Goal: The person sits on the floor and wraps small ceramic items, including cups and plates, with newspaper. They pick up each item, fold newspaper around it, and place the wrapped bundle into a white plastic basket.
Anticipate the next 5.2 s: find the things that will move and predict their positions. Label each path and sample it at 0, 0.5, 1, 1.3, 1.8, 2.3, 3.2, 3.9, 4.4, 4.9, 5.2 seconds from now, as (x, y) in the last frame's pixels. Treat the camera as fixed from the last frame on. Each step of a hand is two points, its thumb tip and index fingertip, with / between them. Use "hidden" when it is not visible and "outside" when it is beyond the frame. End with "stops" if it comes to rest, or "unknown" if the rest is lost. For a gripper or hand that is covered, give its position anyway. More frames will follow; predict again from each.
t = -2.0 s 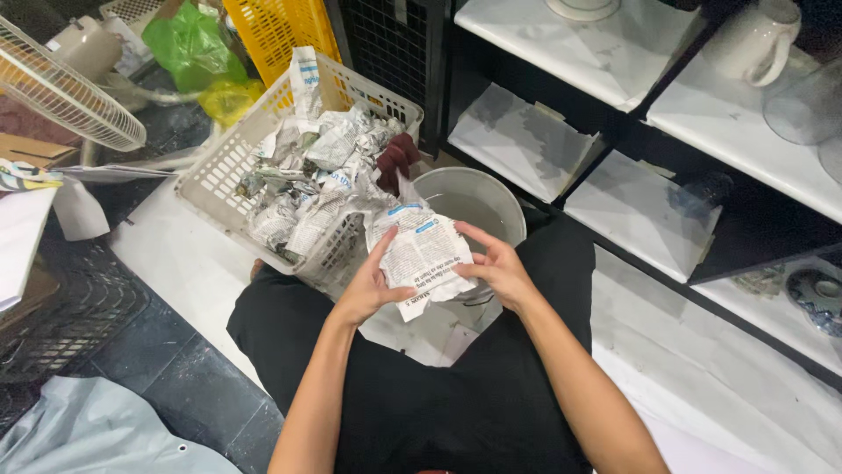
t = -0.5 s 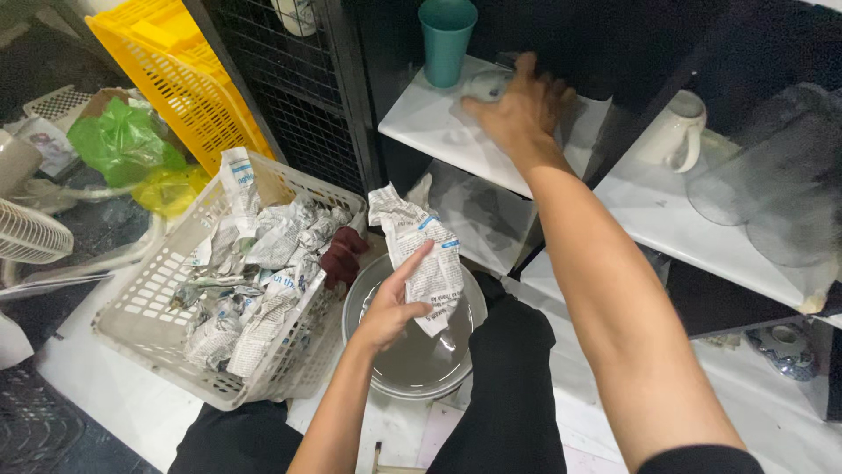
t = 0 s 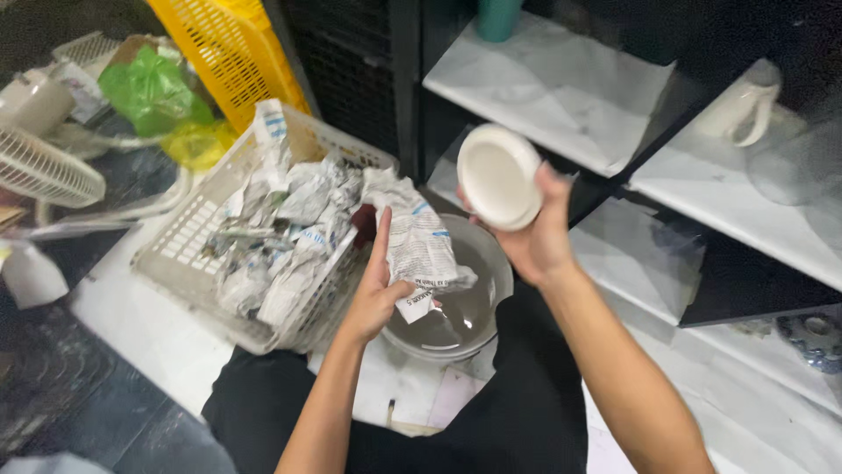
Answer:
newspaper sheet with blue headlines: (416, 244) (357, 281) (359, 307) (363, 310) (389, 330) (411, 335) (388, 362) (391, 352) (396, 343) (406, 368) (377, 330)
small white ceramic dish with blue print: (500, 176) (381, 332) (381, 368) (385, 367) (386, 374) (401, 382) hidden hidden hidden hidden hidden
left hand: (410, 291)/(388, 207) (333, 344)/(363, 300) (374, 366)/(375, 331) (373, 364)/(378, 334) (368, 357)/(361, 338) (385, 380)/(376, 358) (382, 353)/(369, 316) (378, 349)/(368, 317) (394, 371)/(387, 335) (388, 386)/(395, 359) (377, 353)/(379, 342)
right hand: (550, 168)/(486, 159) (378, 380)/(391, 303) (396, 372)/(432, 291) (411, 339)/(400, 333) (427, 331)/(412, 343) (408, 320)/(390, 327) (388, 377)/(399, 330) (388, 364)/(391, 337) (398, 357)/(399, 331) (409, 364)/(402, 343) (429, 320)/(396, 356)

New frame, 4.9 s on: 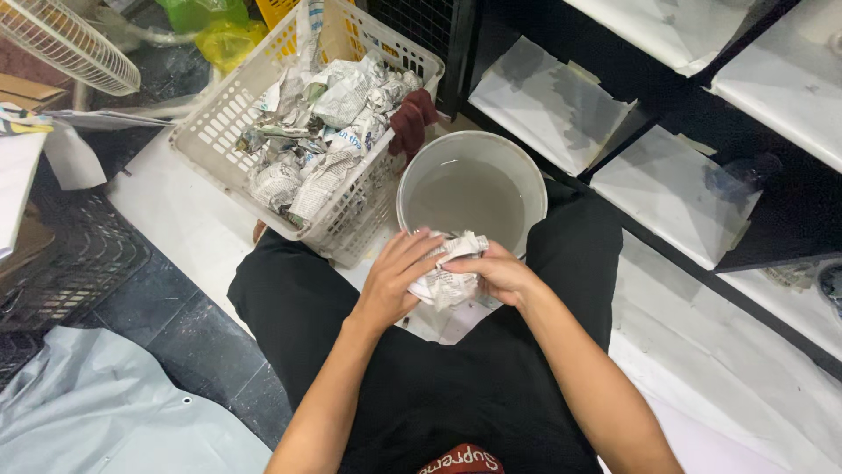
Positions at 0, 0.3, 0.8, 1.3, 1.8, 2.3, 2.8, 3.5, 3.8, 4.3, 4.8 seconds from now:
newspaper sheet with blue headlines: (447, 267) (418, 234) (402, 235) (426, 257) (437, 272) (436, 269) (442, 261) (428, 263) (397, 249) (288, 158) (253, 153)
left hand: (429, 281)/(441, 252) (416, 256)/(418, 246) (404, 240)/(412, 229) (409, 238)/(431, 242) (422, 242)/(429, 233) (431, 249)/(433, 239) (425, 246)/(428, 235) (416, 246)/(417, 233) (392, 230)/(388, 215) (283, 147)/(279, 133) (245, 154)/(246, 149)
right hand: (450, 265)/(443, 247) (477, 221)/(438, 256) (420, 252)/(422, 214) (436, 232)/(441, 233) (441, 234)/(444, 243) (440, 229)/(439, 227) (449, 229)/(446, 217) (439, 232)/(440, 231) (395, 217)/(415, 228) (292, 131)/(305, 141) (262, 140)/(273, 152)

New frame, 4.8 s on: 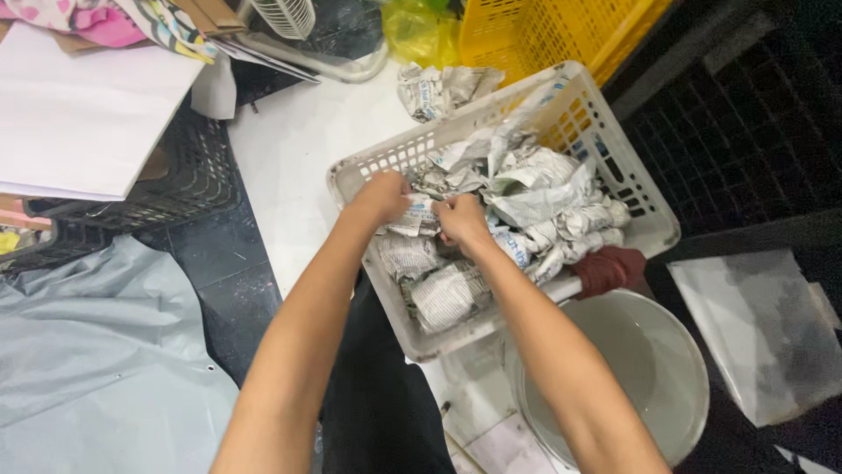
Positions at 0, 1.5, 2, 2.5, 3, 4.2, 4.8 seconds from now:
crumpled newspaper sheet with blue corner lettering: hidden (389, 170) (422, 208) (533, 303) (616, 447) (578, 457) (573, 464)
left hand: (404, 204)/(405, 196) (366, 177)/(362, 156) (395, 213)/(391, 195) (497, 296)/(499, 267) (578, 448)/(584, 414) (544, 425)/(562, 419) (563, 445)/(573, 437)
right hand: (433, 205)/(436, 219) (428, 202)/(430, 215) (436, 188)/(427, 188) (573, 327)/(569, 276) outside/(623, 435) outside/(596, 462) outside

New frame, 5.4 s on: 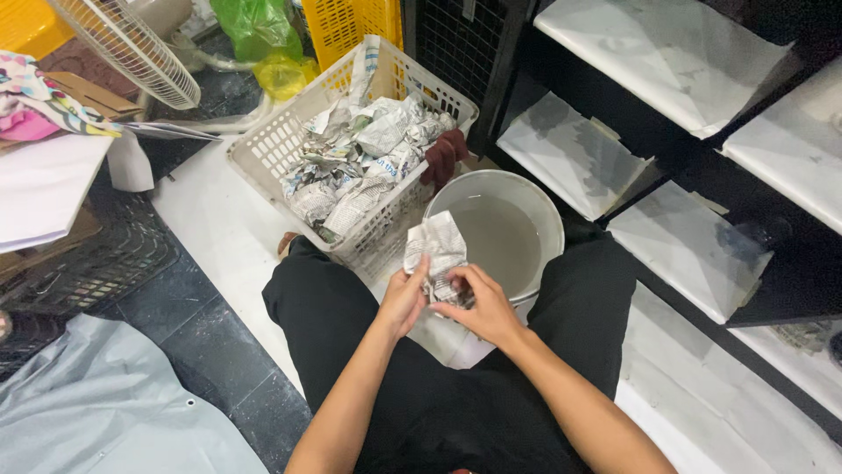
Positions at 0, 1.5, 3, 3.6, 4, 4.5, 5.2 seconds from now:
crumpled newspaper sheet with blue corner lettering: (438, 257) (456, 247) (431, 232) (459, 235) (444, 266) (446, 263) (496, 242)
left hand: (421, 257)/(438, 256) (423, 280)/(424, 259) (438, 276)/(422, 247) (454, 285)/(450, 264) (390, 247)/(399, 247) (374, 244)/(387, 254) (433, 245)/(416, 225)
right hand: (436, 310)/(450, 280) (477, 287)/(485, 228) (473, 267)/(494, 236) (509, 244)/(504, 235) (507, 246)/(501, 246) (531, 240)/(509, 243) (585, 241)/(567, 241)

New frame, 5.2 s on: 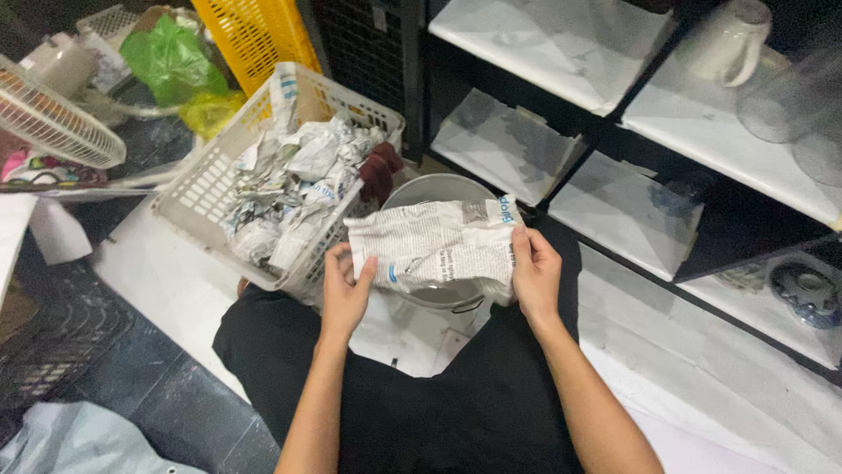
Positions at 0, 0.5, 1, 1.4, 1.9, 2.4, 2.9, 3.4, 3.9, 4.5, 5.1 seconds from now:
crumpled newspaper sheet with blue corner lettering: (434, 245) (499, 238) (516, 222) (531, 235) (525, 227) (507, 215) (483, 202) (423, 213) (375, 232) (379, 253) (369, 258)
white ceramic mug with yellow sticker: (728, 42) (728, 42) (728, 42) (728, 42) (696, 60) (692, 82) (694, 84) (506, 220) (414, 277) (388, 286) (391, 287)
left hand: (373, 258)/(356, 241) (477, 283)/(484, 254) (518, 257)/(513, 245) (543, 221)/(550, 227) (530, 214)/(542, 222) (504, 200)/(520, 210) (474, 197)/(494, 205) (415, 208)/(441, 214) (368, 242)/(395, 248) (387, 278)/(398, 266) (379, 299)/(386, 272)
right hand: (518, 231)/(504, 233) (511, 210)/(502, 216) (525, 178)/(523, 173) (670, 121)/(688, 108) (676, 88)/(711, 67) (641, 92)/(739, 69) (652, 86)/(740, 61) (530, 223)/(513, 207) (428, 245)/(416, 262) (431, 256)/(429, 257) (403, 310)/(411, 257)

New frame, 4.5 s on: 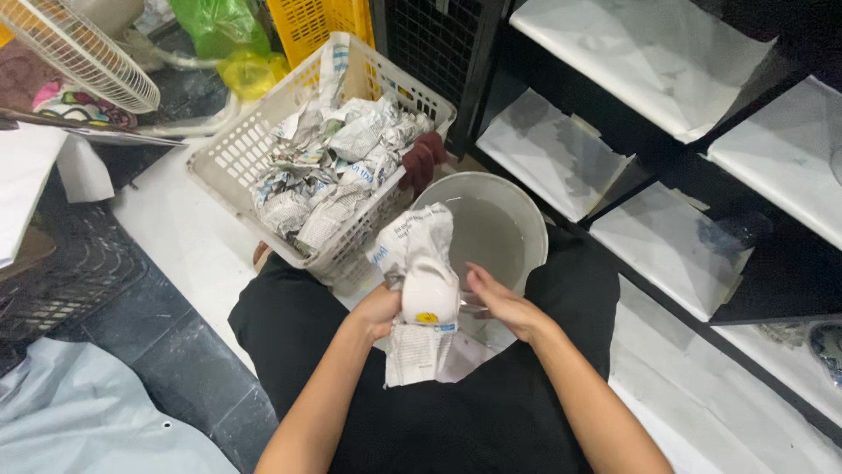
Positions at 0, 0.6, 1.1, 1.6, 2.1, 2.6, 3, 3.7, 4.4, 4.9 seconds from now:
crumpled newspaper sheet with blue corner lettering: (418, 257) (409, 262) (438, 261) (436, 271) (425, 248) (430, 247) (422, 259) (472, 228) (453, 242) (445, 248)
white ceramic mug with yellow sticker: (430, 295) (435, 297) (462, 284) (457, 299) (431, 290) (422, 289) (440, 293) (487, 264) (469, 281) (465, 286)
left hand: (425, 284)/(434, 272) (415, 305)/(422, 278) (428, 296)/(437, 294) (431, 295)/(434, 286) (419, 294)/(425, 280) (419, 292)/(427, 278) (427, 300)/(431, 281) (452, 305)/(440, 276) (439, 302)/(448, 296) (417, 277)/(412, 262)
right hand: (476, 269)/(466, 267) (440, 320)/(450, 266) (462, 286)/(466, 259) (457, 302)/(457, 271) (489, 274)/(472, 260) (445, 331)/(445, 274) (430, 318)/(445, 261) (477, 273)/(482, 250) (455, 293)/(467, 260) (464, 278)/(466, 254)

